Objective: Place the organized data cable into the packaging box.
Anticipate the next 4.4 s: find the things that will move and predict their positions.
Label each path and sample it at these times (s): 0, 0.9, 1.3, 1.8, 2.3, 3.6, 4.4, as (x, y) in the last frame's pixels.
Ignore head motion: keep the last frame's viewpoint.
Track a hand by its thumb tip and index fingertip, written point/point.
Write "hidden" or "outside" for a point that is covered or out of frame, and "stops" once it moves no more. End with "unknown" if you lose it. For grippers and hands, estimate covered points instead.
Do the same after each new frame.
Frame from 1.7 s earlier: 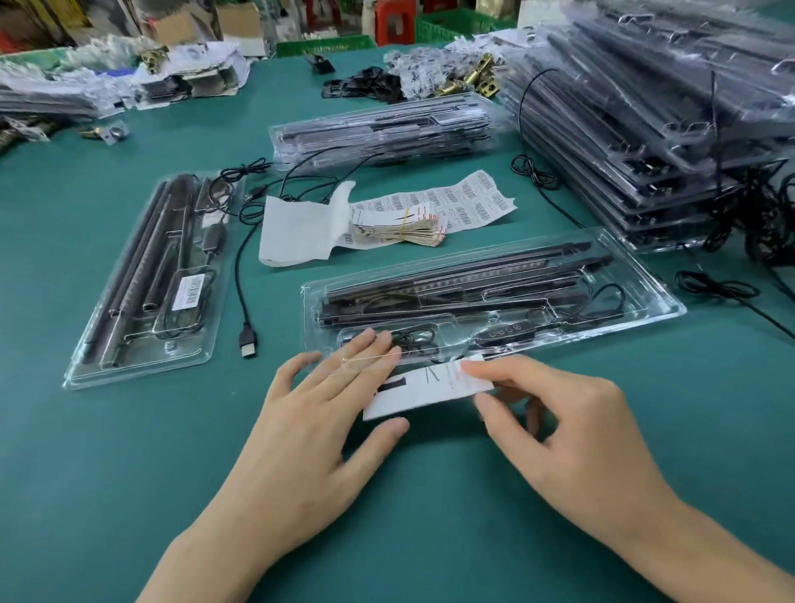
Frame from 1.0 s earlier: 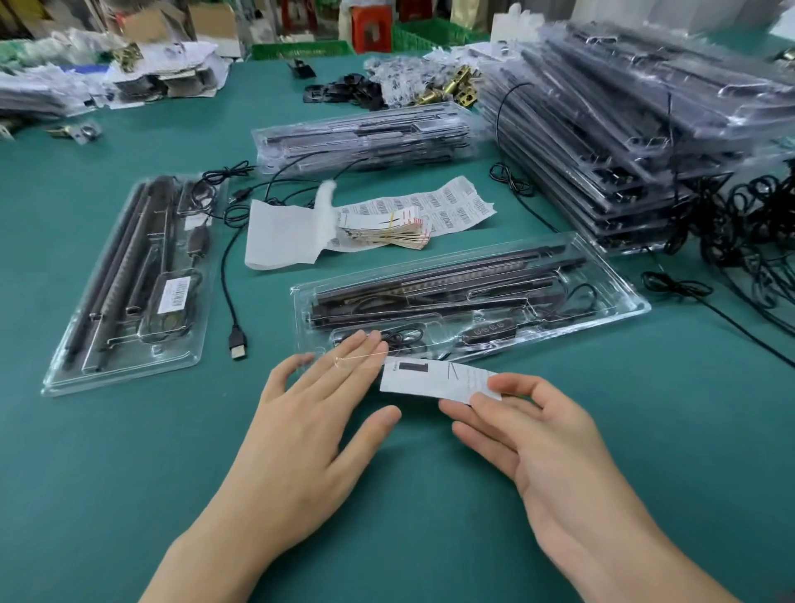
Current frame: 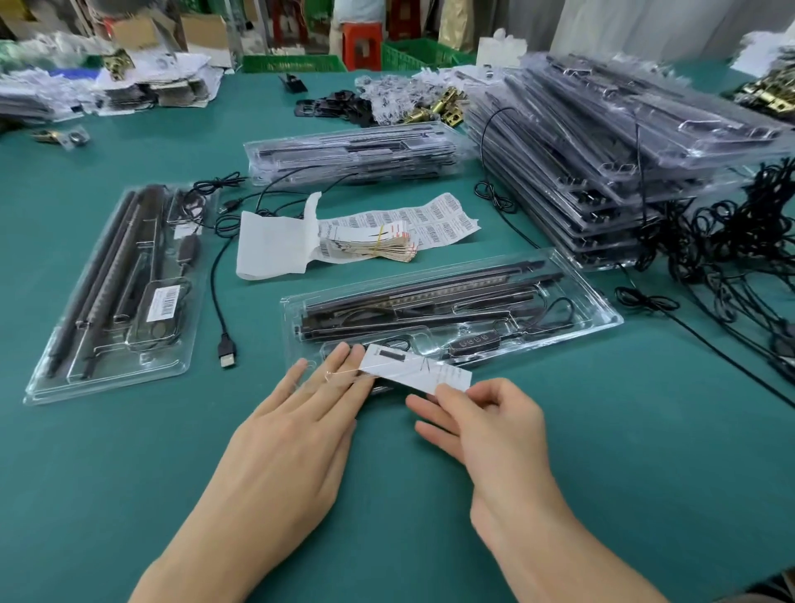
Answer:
clear blister package with black rods and cable: (445, 318) (445, 318) (445, 313) (459, 311) stops
white printed paper card: (415, 369) (383, 363) (378, 353) (376, 352) (377, 352) (381, 357) (375, 362)
left hand: (344, 422)/(363, 380) (327, 392)/(332, 369) (323, 390)/(327, 364) (294, 428)/(290, 367) (310, 436)/(307, 384) (356, 397)/(361, 358) (300, 416)/(336, 389)
right hand: (441, 389)/(458, 394) (418, 399)/(437, 357) (425, 370)/(419, 343) (433, 351)/(445, 358) (429, 364)/(442, 358) (435, 378)/(441, 362) (413, 390)/(399, 368)

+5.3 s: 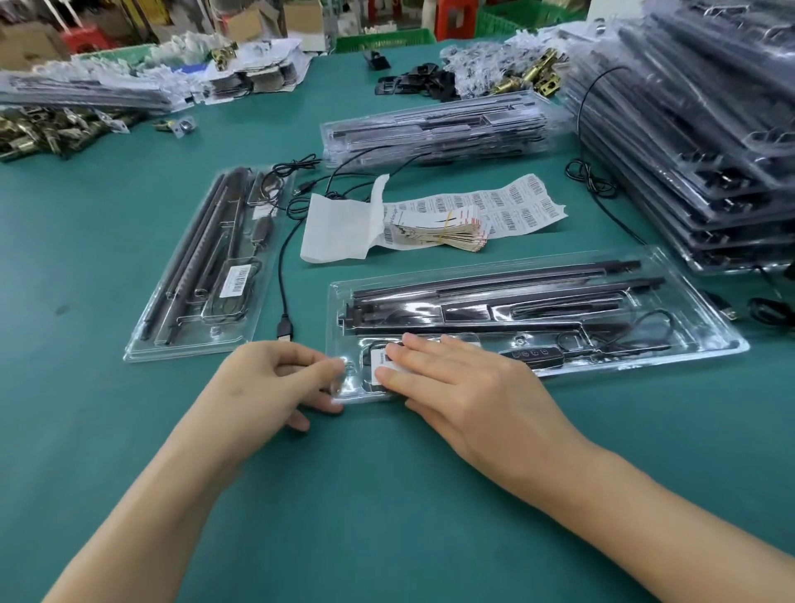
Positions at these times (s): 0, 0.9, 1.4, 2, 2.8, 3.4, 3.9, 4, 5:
clear blister package with black rods and cable: (524, 318) (514, 321) (511, 313) (543, 388) (524, 400) (518, 394) (546, 377) (547, 377) (516, 376)
white printed paper card: (416, 366) (408, 370) (404, 345) (434, 328) (422, 345) (416, 341) (437, 332) (441, 334) (399, 324)
left hand: (343, 363)/(335, 379) (356, 370)/(356, 376) (293, 335)/(324, 347) (384, 287)/(384, 309) (349, 351)/(354, 326) (339, 351)/(351, 326) (352, 342)/(361, 337) (352, 343)/(362, 342) (340, 336)/(349, 347)
right hand: (415, 393)/(389, 366) (435, 377)/(405, 363) (489, 341)/(459, 320) (472, 311)/(460, 303) (431, 312)/(450, 331) (413, 306)/(445, 331) (347, 304)/(376, 315) (348, 311)/(376, 318) (378, 358)/(358, 303)

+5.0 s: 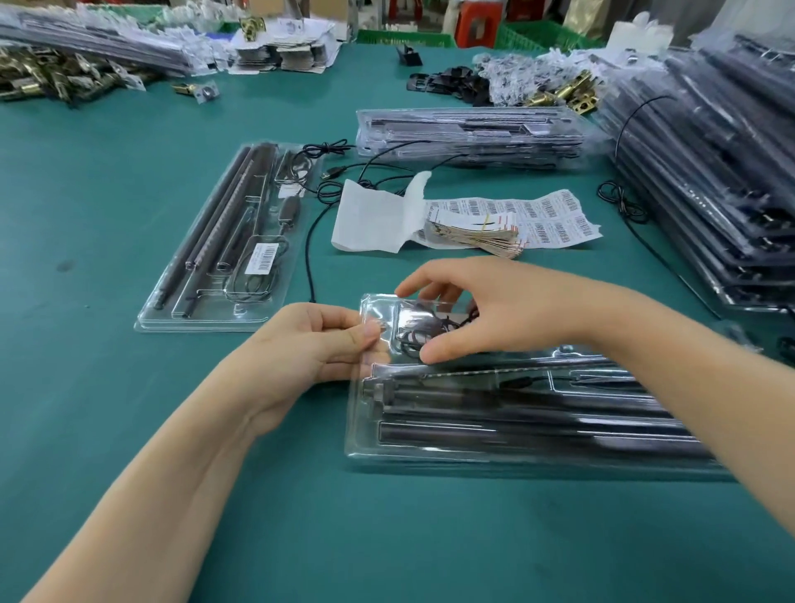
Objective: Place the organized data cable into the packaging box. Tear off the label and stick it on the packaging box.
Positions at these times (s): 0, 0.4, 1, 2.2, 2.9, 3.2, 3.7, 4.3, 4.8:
clear blister package with black rods and cable: (559, 389) (559, 392) (552, 401) (523, 403) stops
white printed paper card: (441, 323) (441, 333) (441, 347) hidden hidden hidden (416, 350) stops
rubber-banded bundle of cards: (475, 231) (475, 231) (475, 231) (475, 231) (475, 231) (475, 231) (475, 231) (482, 218) (490, 211)
left hand: (381, 328)/(386, 341) (392, 321)/(387, 356) (372, 327)/(334, 360) (432, 297)/(432, 259) (500, 318)/(511, 280) (503, 315)/(513, 281) (458, 244)/(458, 235) (349, 202)/(351, 188) (293, 193)/(292, 180)
right hand: (419, 355)/(398, 297) (411, 362)/(404, 306) (427, 362)/(424, 319) (551, 336)/(519, 295) (545, 337)/(517, 299) (544, 336)/(517, 296) (507, 252)/(504, 231) (494, 227)/(487, 208) (364, 233)/(364, 207)

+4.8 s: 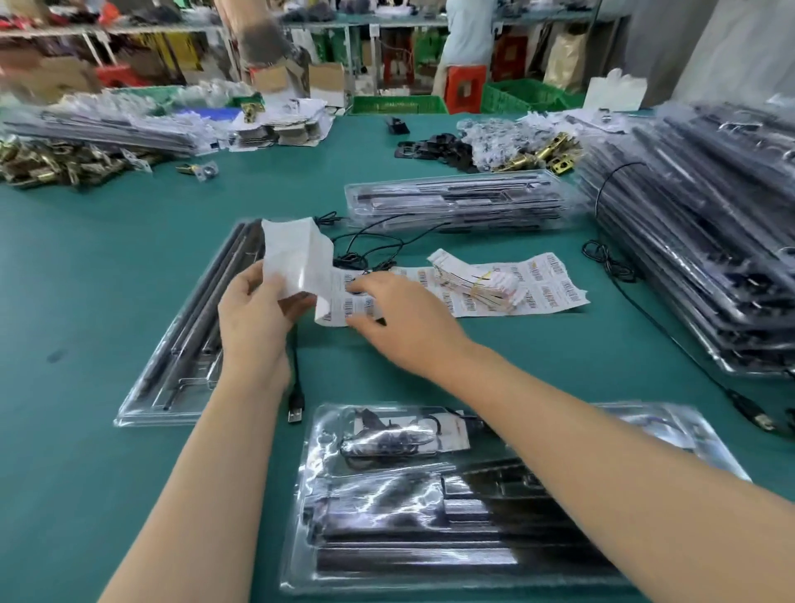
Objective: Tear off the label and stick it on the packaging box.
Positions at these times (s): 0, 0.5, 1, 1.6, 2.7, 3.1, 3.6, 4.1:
left hand: (279, 276)/(279, 263) (313, 287)/(317, 297) (274, 261)/(289, 270) (301, 288)/(300, 308) (316, 284)/(323, 307) (321, 289)/(329, 307) (330, 292)/(329, 312) (325, 293)/(326, 315)
right hand: (348, 312)/(349, 284) (331, 316)/(335, 287) (321, 322)/(327, 299) (318, 316)/(328, 299) (320, 297)/(332, 305) (325, 297)/(336, 313) (332, 303)/(333, 316) (336, 306)/(334, 319)

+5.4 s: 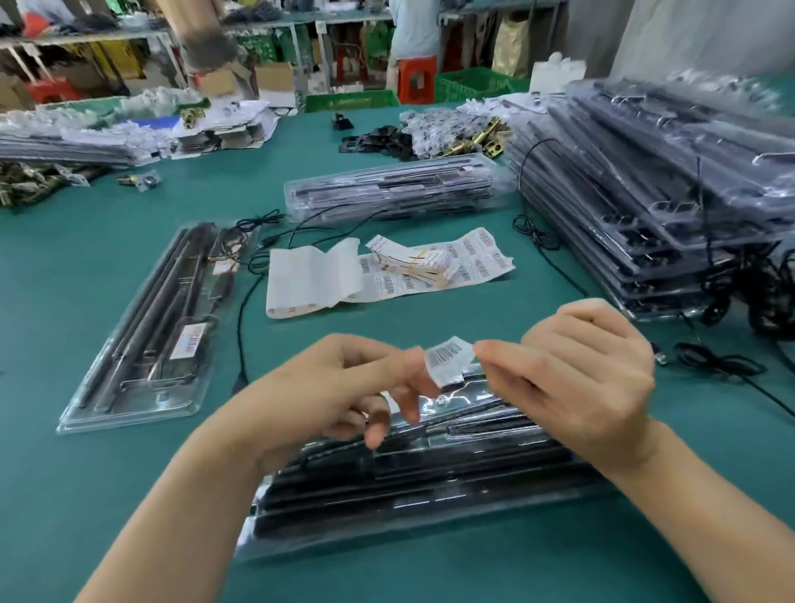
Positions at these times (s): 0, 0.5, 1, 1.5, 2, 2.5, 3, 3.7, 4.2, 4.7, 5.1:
clear blister package with black rods and cable: (441, 456) (441, 456) (441, 456) (441, 456) (441, 456) (441, 456) (441, 456) (441, 456) (454, 455) (457, 462) (456, 454)
white printed paper card: (338, 407) (338, 407) (338, 407) (338, 407) (338, 407) (338, 407) (338, 407) (338, 407) (338, 407) (352, 399) (358, 394)
small barcode sticker: (450, 359) (450, 353) (455, 354) (478, 354) (544, 368) (539, 372) (539, 373) (534, 373) (544, 395) (569, 404) (568, 392)
left hand: (421, 344)/(429, 395) (458, 335)/(427, 354) (432, 353)/(431, 357) (457, 358)/(457, 359) (489, 386)/(502, 367) (518, 403)/(520, 361) (520, 402)/(513, 379) (501, 394)/(495, 369) (351, 469)/(346, 377) (322, 409)/(318, 350) (294, 393)/(302, 370)
right hand: (488, 331)/(489, 337) (480, 338)/(482, 348) (491, 336)/(485, 326) (500, 340)/(505, 351) (558, 349)/(554, 357) (549, 355)/(556, 365) (547, 355)/(558, 364) (542, 358)/(548, 336) (538, 413)/(540, 374) (553, 426)/(586, 384) (553, 416)/(578, 374)

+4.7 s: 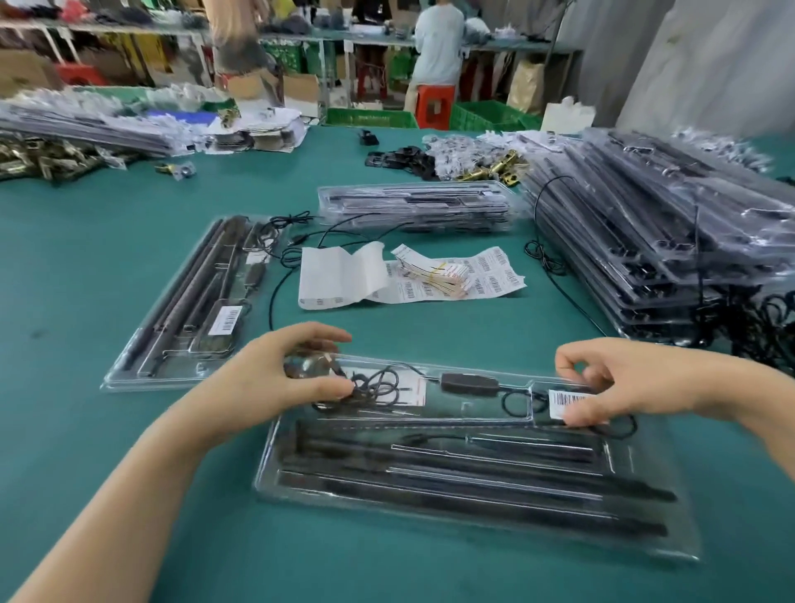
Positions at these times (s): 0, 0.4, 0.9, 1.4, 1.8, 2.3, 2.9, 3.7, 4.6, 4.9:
clear blister package with black rods and cable: (472, 445) (471, 439) (474, 432) (464, 435) (459, 432) (464, 430) (465, 429) (455, 413) (465, 425) (463, 420)
white printed paper card: (376, 385) (380, 383) (387, 370) (384, 370) (380, 370) (382, 371) (384, 372) (379, 363) (387, 372) (385, 366)
small barcode sticker: (571, 405) (571, 395) (585, 404) (571, 398) (565, 395) (566, 395) (571, 394) (557, 374) (566, 390) (561, 383)
left hand: (356, 388)/(351, 338) (330, 372)/(331, 356) (339, 355)/(348, 339) (348, 342)/(349, 350) (356, 341)/(341, 354) (351, 341)/(347, 353) (351, 340)/(350, 353) (347, 335)/(341, 350) (353, 335)/(354, 349) (349, 334)/(351, 347)
right hand: (557, 422)/(587, 391) (558, 414)/(580, 382) (382, 357)/(393, 361) (391, 328)/(390, 345) (405, 338)/(402, 343) (393, 326)/(403, 352) (379, 330)/(409, 357) (402, 336)/(390, 336) (346, 339)/(389, 359) (348, 335)/(389, 355)

